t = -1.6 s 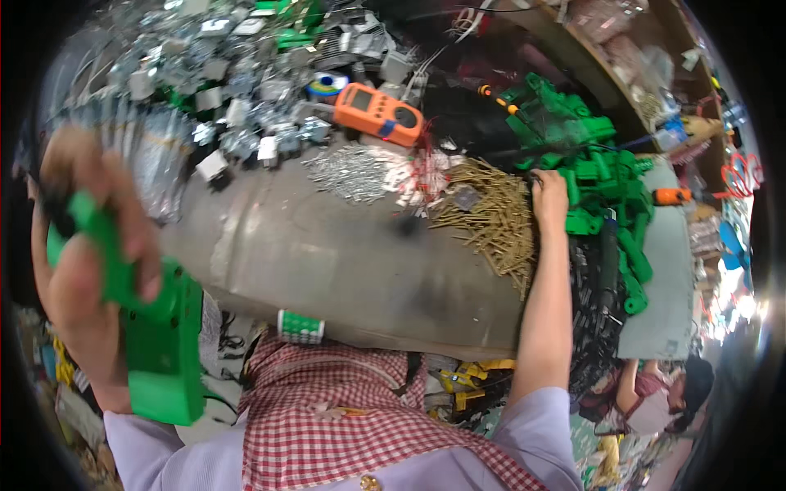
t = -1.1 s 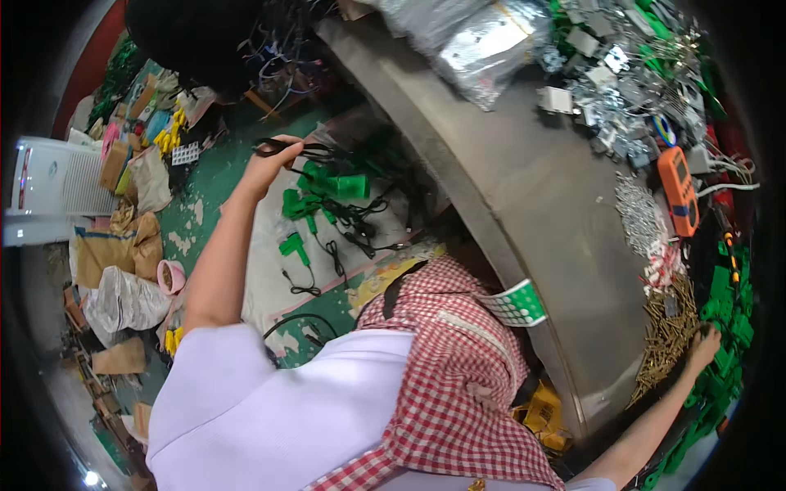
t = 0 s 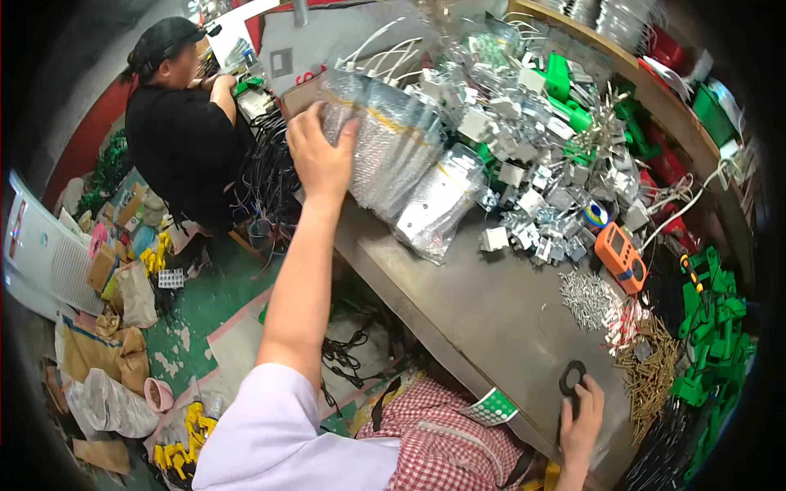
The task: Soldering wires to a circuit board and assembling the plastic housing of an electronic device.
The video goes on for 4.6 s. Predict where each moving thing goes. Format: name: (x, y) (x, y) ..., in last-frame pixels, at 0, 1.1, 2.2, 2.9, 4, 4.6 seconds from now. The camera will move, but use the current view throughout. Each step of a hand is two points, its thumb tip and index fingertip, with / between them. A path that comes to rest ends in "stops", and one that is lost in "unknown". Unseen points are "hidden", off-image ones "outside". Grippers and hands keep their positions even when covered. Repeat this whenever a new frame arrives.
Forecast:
black ring spacer: (571, 378) (593, 411) (575, 400) (584, 405) stops
bubble-wrapped metal heating plate with white wires: (341, 133) (513, 347) (531, 360) (554, 377) stops
green plastic housing half with handle: hidden hidden (696, 385) (591, 319) (602, 349) (628, 354)
long brass screw: hidden hidden hidden hidden (618, 382) (649, 385)
left hand: (354, 122)/(322, 106) (570, 393)/(568, 389) (561, 420)/(598, 379) (590, 336)/(589, 312) (598, 369)/(603, 323) (624, 371)/(622, 339)
right hand: (566, 406)/(580, 394) (573, 424)/(604, 399) (703, 387)/(715, 372) (625, 406)/(628, 404) (615, 378)/(619, 367) (659, 387)/(667, 370)

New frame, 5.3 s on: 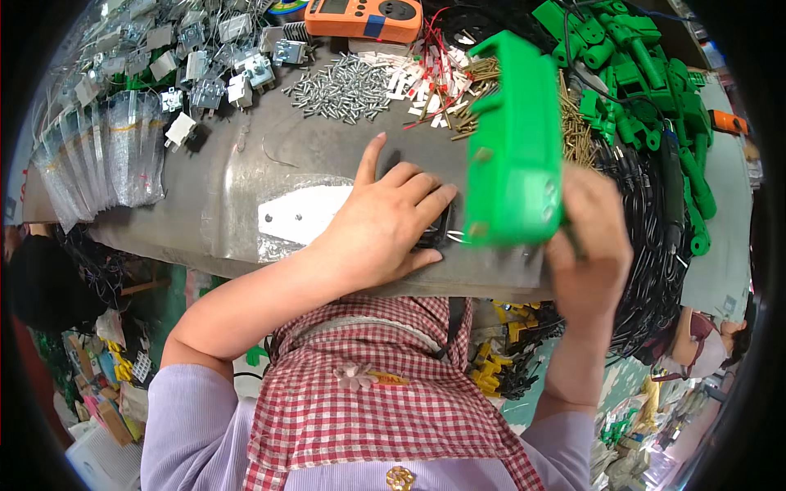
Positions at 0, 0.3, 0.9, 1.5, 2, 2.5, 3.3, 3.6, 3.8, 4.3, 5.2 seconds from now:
black ring spacer: (436, 231) (423, 224) (408, 227) hidden hidden hidden hidden hidden hidden hidden (407, 233)
bubble-wrapped metal heating plate with white wires: (322, 216) (305, 226) (297, 226) (284, 226) (290, 230) (285, 221) (285, 219) (285, 217) (285, 218) (291, 221) (379, 228)
green plastic housing half with handle: (516, 166) (466, 208) (459, 196) (434, 199) (442, 230) (442, 230) (441, 229) (439, 229) (437, 229) (440, 228) (443, 219)
long brass screw: (481, 155) (440, 206) (423, 207) hidden hidden (456, 243) (451, 248) hidden hidden hidden hidden
long brass screw: (476, 230) (436, 242) (430, 246) hidden hidden (449, 279) (446, 282) (443, 284) (440, 283) (453, 278) (460, 267)
dark electric screwdriver: (672, 190) (672, 190) (672, 190) (672, 190) (675, 221) (585, 254) (580, 267) (578, 268) (577, 267) (573, 260) (577, 284)
left hand: (426, 260)/(451, 178) (413, 257)/(419, 191) (404, 256)/(413, 188) (405, 249)/(405, 187) (402, 274)/(410, 215) (400, 269)/(411, 209) (394, 270)/(406, 208) (395, 269)/(405, 208) (394, 270)/(404, 209) (402, 280)/(408, 203) (406, 255)/(401, 203)
right hand: (542, 221)/(544, 169) (495, 250)/(496, 211) (531, 235)/(506, 183) (548, 210)/(546, 187) (663, 228)/(667, 206) (635, 251)/(619, 217) (630, 269)/(619, 229) (630, 272)/(619, 232) (628, 272)/(617, 232) (620, 265)/(609, 233) (628, 284)/(617, 242)

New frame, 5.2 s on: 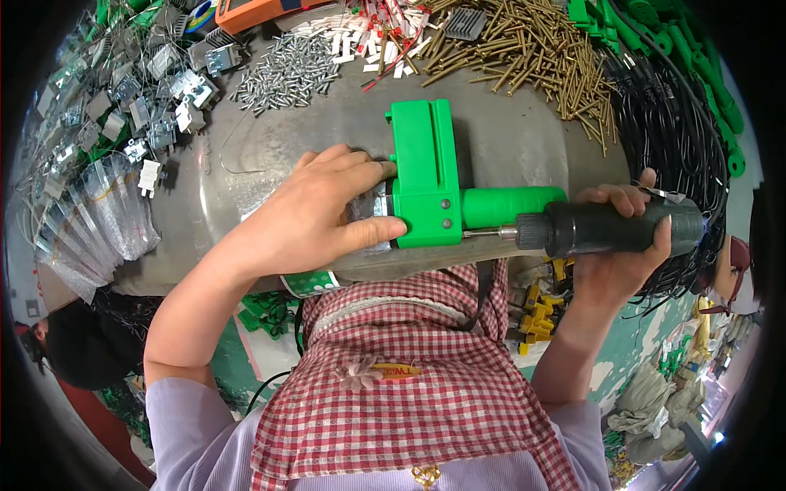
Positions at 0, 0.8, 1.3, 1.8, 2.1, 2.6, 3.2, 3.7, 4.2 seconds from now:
black ring spacer: (391, 211) (394, 206) (393, 201) (362, 225) (362, 225) (362, 225) (364, 183) hidden hidden
bubble-wrapped metal heating plate with white wires: (366, 209) (369, 210) (369, 205) (296, 233) (296, 233) (296, 233) (311, 190) (280, 208) (279, 213)
green plastic housing half with handle: (426, 187) (424, 180) (423, 180) (401, 194) (401, 194) (401, 194) (411, 206) (418, 212) (407, 214)
dark electric screwdriver: (610, 228) (592, 227) (608, 206) hidden hidden hidden (711, 119) stops
left hand: (398, 235)/(383, 175) (409, 235)/(392, 165) (404, 232)/(392, 167) (321, 307)/(303, 287) (328, 296)/(324, 286) (314, 314)/(295, 312) (323, 235)/(309, 199) (406, 211)/(399, 181) (408, 211)/(394, 188)
right hand: (669, 224)/(650, 172) (650, 230)/(639, 199) (673, 192)/(640, 150) (540, 165)/(522, 129) (333, 295)/(327, 286) (420, 184)/(414, 178) (497, 202)/(509, 180) (380, 6)/outside (426, 21)/(435, 13)

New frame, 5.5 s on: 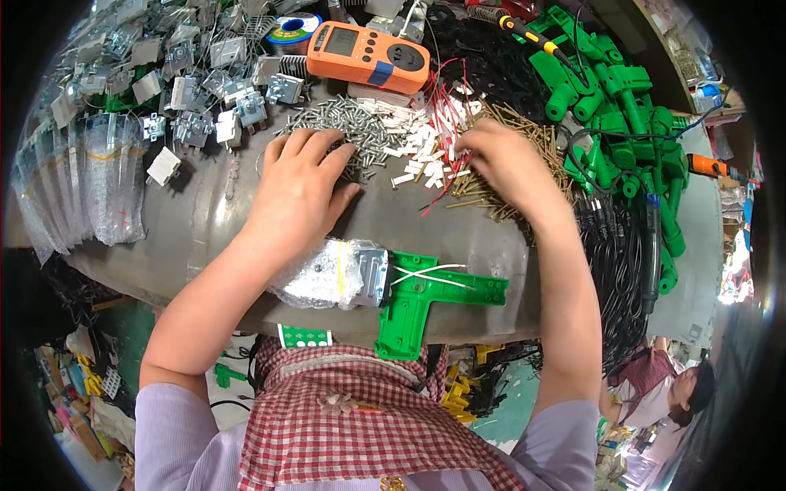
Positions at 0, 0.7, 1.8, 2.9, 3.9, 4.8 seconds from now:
bubble-wrapped metal heating plate with white wires: (325, 273) (325, 273) (325, 273) (284, 247) (277, 254) (233, 265)
green plastic housing half with handle: (409, 295) (409, 295) (409, 295) (409, 316) (416, 318) (396, 311)
small indicator light with red wires: hidden (479, 220) hidden (445, 280) (468, 285) (328, 355)
left hand: (343, 186)/(351, 147) (431, 177)/(469, 134) (285, 382)/(273, 366) (415, 252)/(414, 240) (412, 258)/(419, 199) (394, 336)/(390, 279)
right hand: (474, 159)/(466, 150) (472, 169)/(469, 165) (529, 310)/(523, 310) (430, 289)/(436, 283) (445, 274)/(449, 267) (456, 345)/(466, 328)

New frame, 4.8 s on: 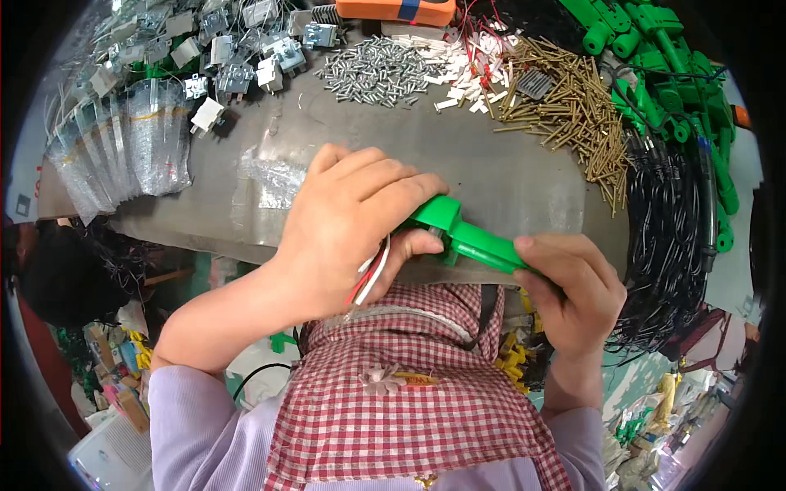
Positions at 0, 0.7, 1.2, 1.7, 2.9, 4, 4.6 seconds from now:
bubble-wrapped metal heating plate with white wires: (273, 187) (291, 165) (304, 195) stops
green plastic housing half with handle: (442, 225) (452, 208) (457, 233) stops
small indicator light with red wires: (366, 273) (386, 224) (445, 182) (454, 194) (453, 205) (470, 184) (468, 180)
left hand: (439, 252)/(434, 187) (453, 217)/(460, 152) (447, 162)/(445, 158) (437, 169)/(438, 162) (430, 191)/(420, 162) (465, 165)/(465, 158) (464, 156)/(466, 144)
right hand: (510, 270)/(520, 242) (531, 212)/(534, 188) (468, 196)/(478, 191) (476, 191)/(479, 186) (462, 218)/(469, 198) (471, 178)/(476, 172) (468, 175)/(469, 178)

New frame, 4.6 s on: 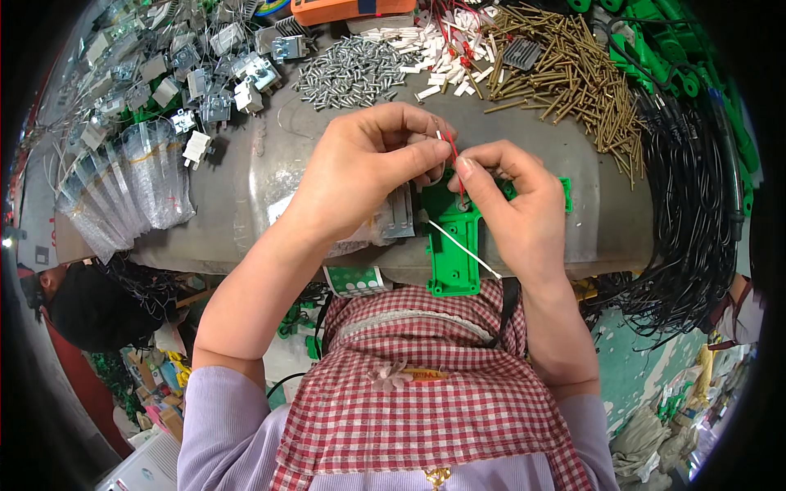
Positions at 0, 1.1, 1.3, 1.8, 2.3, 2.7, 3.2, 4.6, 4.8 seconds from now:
small indicator light with red wires: (458, 172) (452, 177) (461, 193) (460, 193) (459, 197) (460, 197) hidden (425, 163) (420, 166)
left hand: (447, 148)/(450, 134) (409, 158)/(438, 127) (397, 164)/(428, 137) (431, 163)/(412, 138) (423, 157)/(414, 122) (411, 155)/(408, 142) (426, 139)/(420, 150) (391, 163)/(399, 152) (387, 172)/(396, 159)
right hand: (458, 167)/(461, 170) (448, 172)/(450, 171) (444, 157)/(441, 156) (449, 163)/(457, 160) (443, 167)/(446, 160) (443, 165)/(448, 163) (443, 166)/(456, 167) (429, 176)/(438, 170) (428, 181)/(435, 173)

